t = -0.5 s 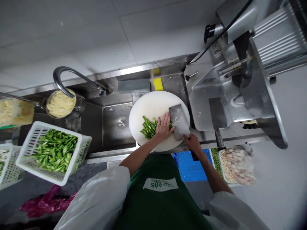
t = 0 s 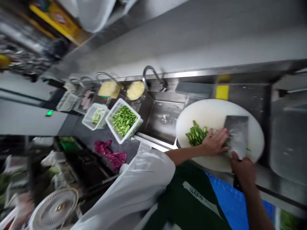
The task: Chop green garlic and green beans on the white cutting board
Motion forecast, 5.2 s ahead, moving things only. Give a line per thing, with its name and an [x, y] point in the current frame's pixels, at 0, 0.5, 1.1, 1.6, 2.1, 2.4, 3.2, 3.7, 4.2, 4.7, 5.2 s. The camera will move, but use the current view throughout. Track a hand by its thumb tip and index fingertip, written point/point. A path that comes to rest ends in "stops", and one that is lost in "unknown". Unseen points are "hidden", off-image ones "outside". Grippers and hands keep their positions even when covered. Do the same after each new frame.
steel cleaver with black handle: [249, 151] [277, 162] [240, 149] [232, 132] [252, 153] [223, 144] [200, 140] [117, 122] [136, 119] [175, 137] [218, 169]
bunch of sliced green vegetables: [201, 135] [199, 137] [196, 138] [196, 136] [204, 139] [206, 137] [192, 129] [111, 119] [120, 124] hidden hidden
left hand: [226, 148]/[226, 134] [229, 134]/[226, 131] [227, 154]/[227, 138] [227, 153]/[227, 137] [198, 150]/[197, 129] [216, 154]/[212, 136] [199, 145]/[198, 132] [114, 118]/[112, 114] [125, 128]/[126, 121] [125, 119]/[128, 115] [185, 122]/[187, 112]

